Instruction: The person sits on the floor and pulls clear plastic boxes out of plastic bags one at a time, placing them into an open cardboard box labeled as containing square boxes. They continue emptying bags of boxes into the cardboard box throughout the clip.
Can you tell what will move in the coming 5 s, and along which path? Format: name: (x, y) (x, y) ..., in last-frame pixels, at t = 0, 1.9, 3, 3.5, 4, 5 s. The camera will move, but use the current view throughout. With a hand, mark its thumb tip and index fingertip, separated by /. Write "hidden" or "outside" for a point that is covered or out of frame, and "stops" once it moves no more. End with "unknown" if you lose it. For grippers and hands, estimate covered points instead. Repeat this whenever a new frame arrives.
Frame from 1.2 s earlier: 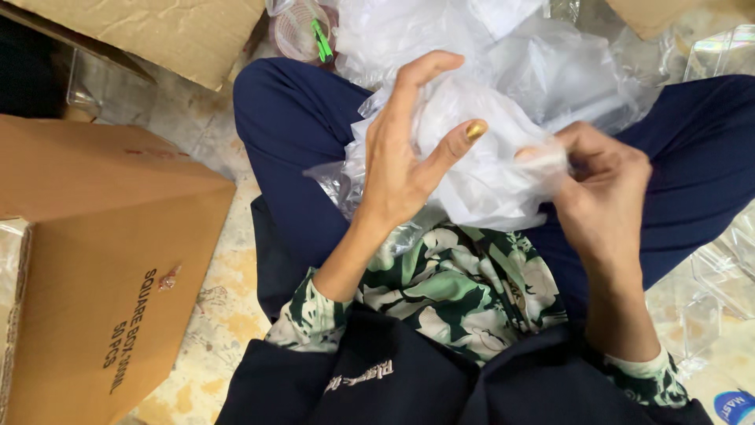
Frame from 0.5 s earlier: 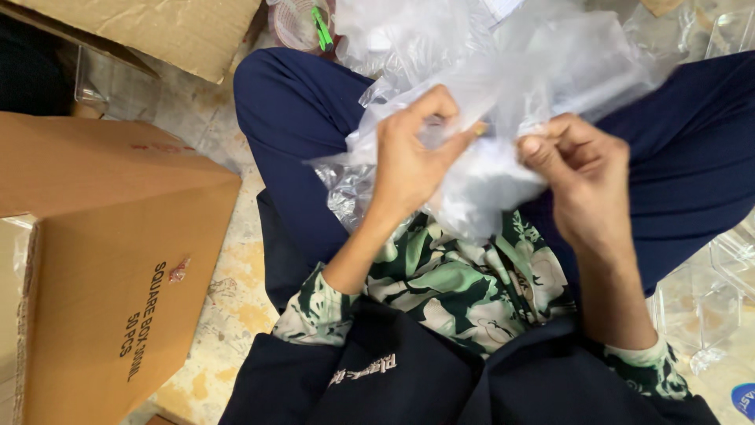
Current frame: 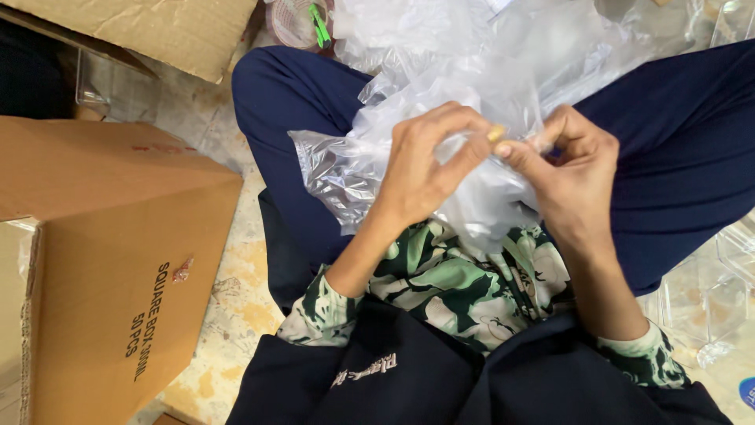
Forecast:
bunch of clear plastic bags: (466, 148) (487, 109) (473, 158) (487, 160) (496, 158) (488, 151)
clear square plastic box: hidden outside (527, 87) hidden hidden hidden
left hand: (492, 138)/(490, 136) (496, 137)/(543, 66) (537, 181)/(611, 145) (515, 114)/(511, 37) (539, 157)/(526, 116) (507, 142)/(479, 127)
right hand: (503, 141)/(529, 159) outside (503, 59)/(512, 31) (534, 158)/(545, 134) (546, 171)/(553, 166) (613, 134)/(608, 138)

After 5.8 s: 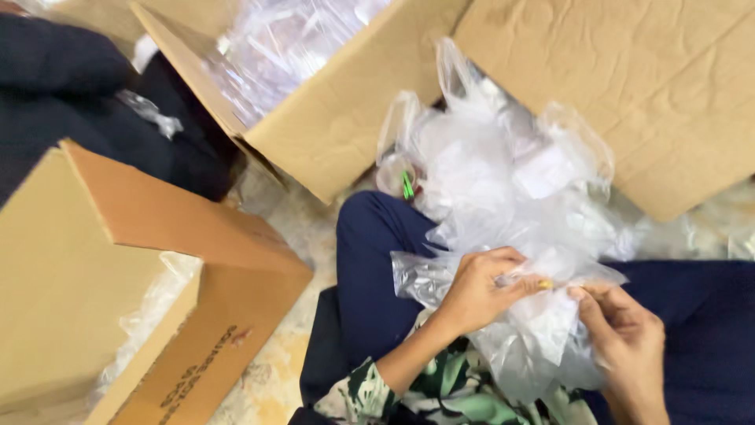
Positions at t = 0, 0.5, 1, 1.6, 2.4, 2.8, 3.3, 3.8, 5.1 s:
bunch of clear plastic bags: (525, 289) (528, 297) (524, 299) (530, 315) (533, 310) (530, 313) (527, 310) (522, 322) (546, 304)
left hand: (540, 282)/(537, 270) (513, 278)/(515, 265) (564, 319)/(565, 288) (526, 296)/(535, 297) (536, 284)/(532, 280) (536, 288)/(525, 257) (567, 331)/(556, 305) (544, 319)/(525, 310) (546, 312)/(570, 269)
right hand: (575, 296)/(568, 290) (584, 297)/(582, 299) (547, 307)/(561, 308) (565, 303)/(578, 308) (626, 323)/(618, 295) (587, 315)/(596, 322) (549, 323)/(566, 331) (577, 330)/(601, 342) outside

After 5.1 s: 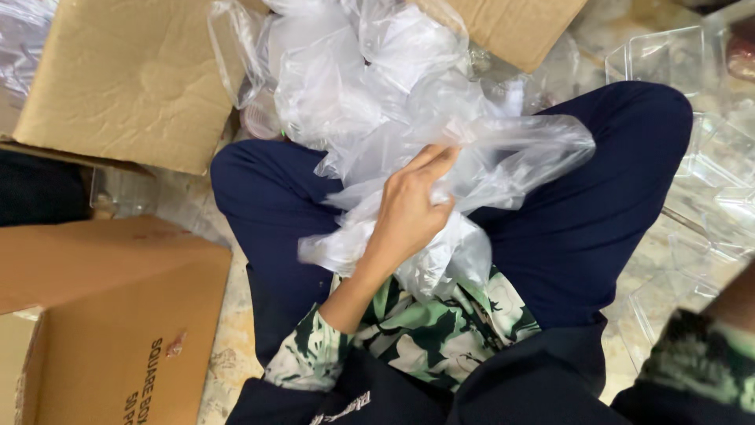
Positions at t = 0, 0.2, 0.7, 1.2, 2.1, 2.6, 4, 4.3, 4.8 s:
bunch of clear plastic bags: (442, 189) (436, 188) (410, 202) (431, 219) (420, 216) (422, 225) (378, 181) (409, 173) (426, 190)
clear square plastic box: hidden (626, 183) (573, 239) (576, 213) (500, 203) (479, 193) hidden hidden hidden
left hand: (446, 197)/(454, 147) (455, 205)/(473, 141) (457, 209)/(480, 151) (506, 224)/(527, 171) (477, 236)/(525, 186) (504, 248)/(545, 224) (362, 154)/(354, 121) (383, 167)/(364, 101) (417, 209)/(424, 125)
right hand: (647, 125)/outside (663, 247)/(745, 79) (679, 225)/(667, 81) (617, 230)/(658, 137) (522, 226)/(533, 169) (486, 165)/(501, 160) (418, 129)/(413, 124) (451, 168)/(460, 161) (458, 208)/(455, 164)

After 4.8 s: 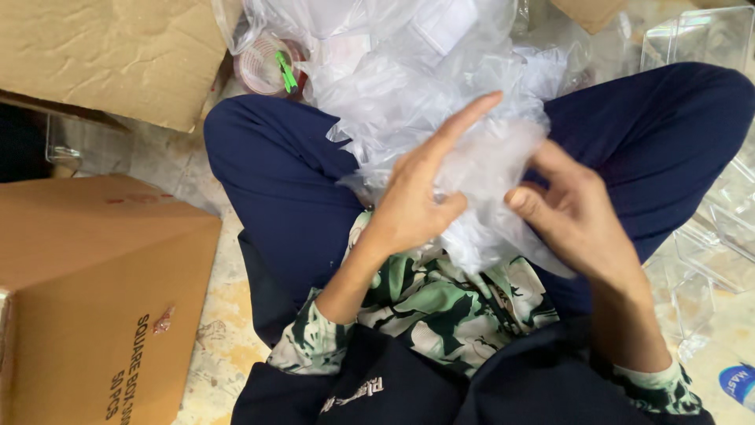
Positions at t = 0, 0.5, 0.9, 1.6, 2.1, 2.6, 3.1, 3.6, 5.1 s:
bunch of clear plastic bags: (472, 177) (503, 196) (503, 178) (476, 182) (457, 185) (424, 172) (437, 179) (434, 180) (477, 181)
left hand: (458, 196)/(485, 105) (524, 198)/(537, 148) (477, 159)/(487, 127) (512, 174)/(483, 163) (510, 193)/(505, 179) (444, 174)/(437, 172) (475, 177)/(456, 171) (454, 185)/(457, 178) (476, 185)/(517, 138)
right hand: (506, 200)/(502, 149) (563, 197)/(574, 162) (568, 172)/(577, 193) (517, 191)/(529, 189) (505, 189)/(523, 193) (585, 161)/(597, 196) (489, 192)/(492, 186) (536, 167)/(554, 175) (725, 37)/outside

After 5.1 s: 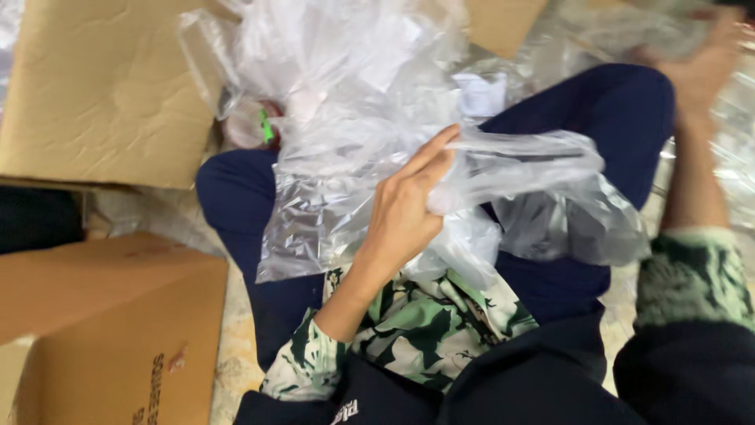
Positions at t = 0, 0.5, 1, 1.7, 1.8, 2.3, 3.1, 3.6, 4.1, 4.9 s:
bunch of clear plastic bags: (425, 195) (406, 211) (366, 218) (385, 179) (376, 164) (343, 188) (385, 209) (403, 214) (397, 208) (382, 206)
clear square plastic box: (661, 35) (571, 210) (485, 184) (393, 91) hidden hidden hidden hidden hidden hidden
left hand: (425, 199)/(453, 151) (440, 208)/(474, 136) (422, 212)/(448, 133) (432, 166)/(441, 135) (388, 151)/(378, 99) (368, 148)/(363, 85) (407, 175)/(390, 164) (419, 188)/(418, 175) (420, 187)/(403, 175) (386, 201)/(413, 162)
right hand: (659, 27)/outside (613, 241)/(665, 78) (512, 209)/(504, 138) (382, 91)/(396, 35) (376, 75)/(387, 10) (421, 208)/(429, 169) (455, 185)/(455, 172) (447, 190)/(455, 180) (454, 189)/(472, 187) (560, 161)/(582, 149)

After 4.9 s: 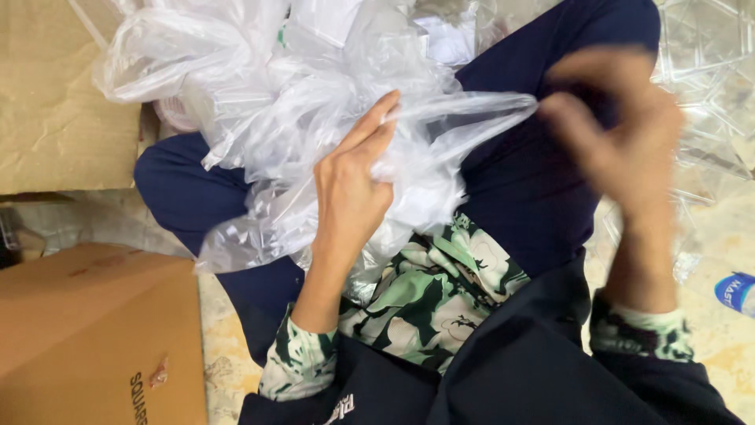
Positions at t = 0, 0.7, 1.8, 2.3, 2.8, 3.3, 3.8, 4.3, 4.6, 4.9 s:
bunch of clear plastic bags: (366, 177) (389, 167) (390, 170) (361, 174) (377, 168) (382, 179) (378, 183) (359, 174) (356, 171) (359, 160)
clear square plastic box: hidden (586, 117) (417, 93) hidden hidden hidden hidden hidden hidden hidden
left hand: (370, 171)/(395, 123) (412, 169)/(431, 104) (481, 180)/(537, 141) (380, 161)/(376, 77) (378, 138)/(340, 82) (430, 157)/(408, 149) (394, 168)/(401, 152) (353, 173)/(353, 154) (356, 189)/(396, 136) (356, 164)/(372, 114)
right hand: (555, 104)/(578, 89) (606, 147)/(597, 32) (433, 110)/(437, 70) (405, 50)/(399, 27) (450, 135)/(465, 129) (424, 175)/(441, 165) (435, 151)/(453, 147) (477, 134)/(498, 144) (515, 123)/(534, 128) (666, 32)/(681, 33)

